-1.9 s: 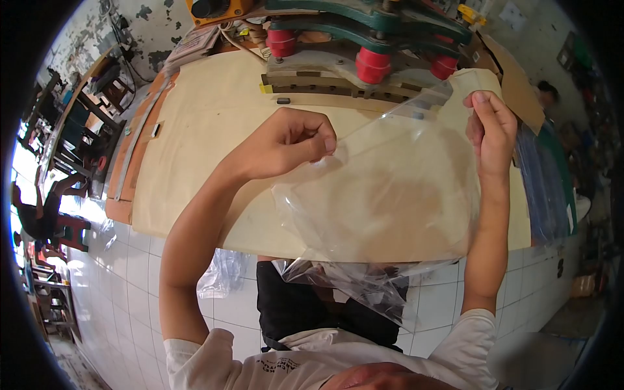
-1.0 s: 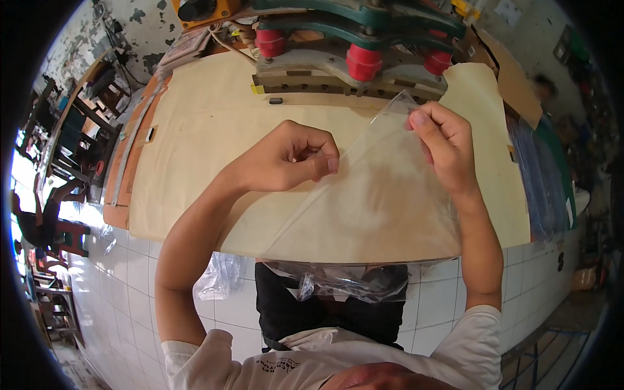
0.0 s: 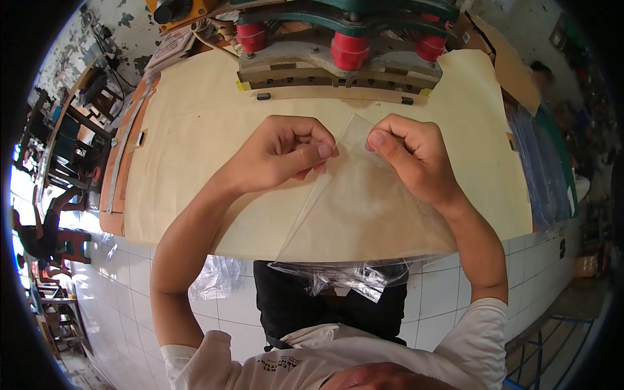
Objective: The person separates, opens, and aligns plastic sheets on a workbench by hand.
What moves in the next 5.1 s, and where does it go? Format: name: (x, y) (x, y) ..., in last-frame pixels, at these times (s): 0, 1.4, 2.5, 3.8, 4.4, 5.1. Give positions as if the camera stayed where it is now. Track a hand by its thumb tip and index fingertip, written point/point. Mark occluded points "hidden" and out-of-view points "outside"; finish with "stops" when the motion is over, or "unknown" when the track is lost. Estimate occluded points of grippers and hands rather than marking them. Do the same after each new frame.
clear plastic sheet bag: (355, 220) (358, 221) (356, 222) (367, 228) (403, 348) (370, 370)
left hand: (329, 151)/(329, 158) (325, 161)/(330, 166) (328, 158)/(330, 165) (300, 107)/(313, 119) (272, 306)/(275, 280) (265, 373)/(268, 359)

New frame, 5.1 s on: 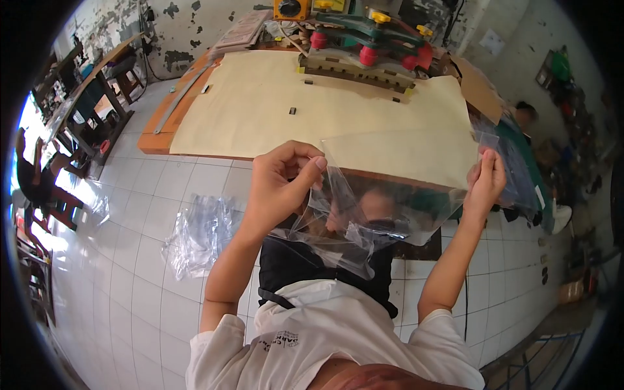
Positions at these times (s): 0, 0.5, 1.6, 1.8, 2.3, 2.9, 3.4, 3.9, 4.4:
clear plastic sheet bag: (382, 200) (366, 218) (358, 180) (344, 188) (370, 163) (416, 121) (391, 150) (383, 141) (390, 150)
left hand: (320, 160)/(321, 156) (297, 153)/(299, 148) (298, 142)/(299, 139) (286, 166)/(291, 166) (285, 171)/(274, 135) (378, 125)/(398, 77) (394, 126)/(397, 79) (390, 97)/(381, 70) (373, 119)/(364, 92)
right hand: (492, 148)/(479, 150) (483, 161)/(469, 166) (461, 150)/(459, 143) (438, 159)/(438, 154) (455, 135)/(453, 129) (435, 43)/(433, 32) (434, 68)/(436, 58) (319, 229)/(306, 217) (339, 239)/(340, 240)

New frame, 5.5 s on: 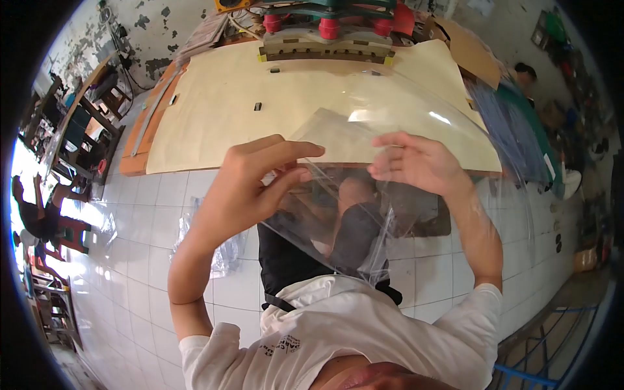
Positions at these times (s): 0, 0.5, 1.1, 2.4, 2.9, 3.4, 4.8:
clear plastic sheet bag: (375, 195) (348, 176) (345, 127) (338, 140) (332, 139) (332, 136) (358, 136)
left hand: (304, 175)/(315, 153) (263, 169)/(265, 145) (272, 147)/(273, 126) (254, 138)/(252, 129) (263, 159)/(256, 143) (253, 149)/(245, 146) (147, 272)/(189, 268)
right hand: (408, 128)/(375, 138) (483, 217)/(441, 184) (464, 138)/(429, 147) (454, 136)/(449, 140) (432, 149)/(435, 134) (434, 140)/(434, 130) (421, 143)/(426, 142)

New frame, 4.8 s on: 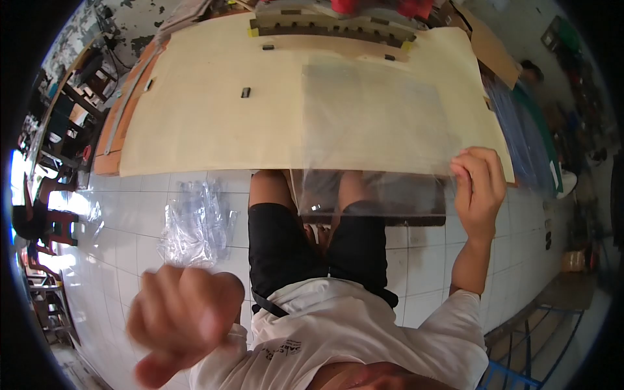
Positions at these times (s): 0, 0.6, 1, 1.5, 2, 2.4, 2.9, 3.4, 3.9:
clear plastic sheet bag: (375, 141) (374, 136) (372, 134) (370, 135) (359, 137) (354, 143) (376, 141) (371, 139) (377, 139)
right hand: (453, 162)/(459, 161) (454, 161)/(460, 159) (455, 157)/(460, 156) (454, 158)/(458, 156) (450, 159)/(457, 158) (444, 159)/(452, 159) (448, 159)/(456, 162) (446, 161)/(454, 161) (465, 172)/(469, 172)

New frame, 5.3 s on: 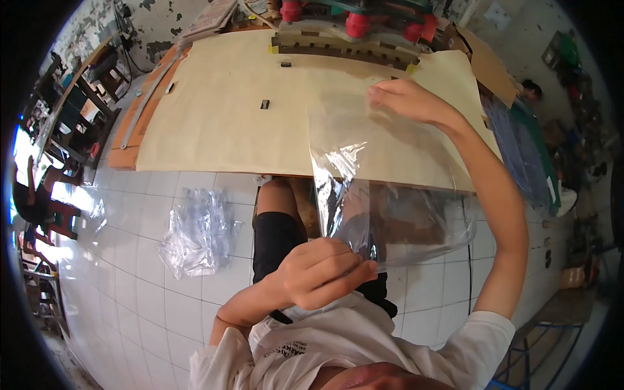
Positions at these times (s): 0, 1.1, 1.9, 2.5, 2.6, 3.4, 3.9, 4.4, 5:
clear plastic sheet bag: (385, 190) (355, 235) (224, 297) (205, 258) (196, 227) (261, 191) (315, 193) (398, 195) (383, 180)
left hand: (369, 267)/(368, 263) (338, 194)/(353, 153) (155, 253)/(151, 249) (105, 169)/(110, 165) (105, 155)/(111, 150) (143, 96)/(147, 88) (166, 108)/(171, 95) (286, 135)/(268, 89) (307, 126)/(316, 119)
right hand: (368, 94)/(374, 100) (357, 182)/(354, 178) (161, 220)/(156, 223) (173, 159)/(159, 145) (237, 158)/(199, 159) (365, 176)/(359, 155) (421, 181)/(410, 184) (489, 188)/(480, 184) (480, 170)/(475, 166)

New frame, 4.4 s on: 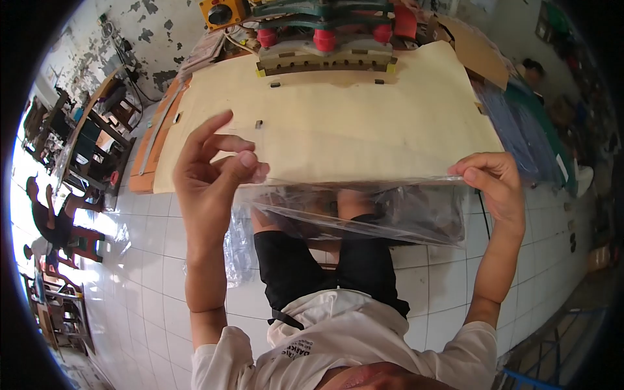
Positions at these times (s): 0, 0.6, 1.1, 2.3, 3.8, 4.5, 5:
clear plastic sheet bag: (356, 190) (356, 179) (354, 183) (467, 284) (338, 203) (331, 192) (325, 187)
left hand: (249, 153)/(234, 119) (277, 142)/(288, 134) (273, 145)/(281, 132) (396, 273)/(402, 217) (282, 196)/(270, 180) (264, 194)/(265, 181) (295, 212)/(281, 166)
right hand: (466, 172)/(457, 170) (461, 156)/(457, 153) (464, 164)/(460, 161) (552, 226)/(546, 228) (426, 107)/(419, 106) (416, 110)/(414, 107) (363, 129)/(352, 125)

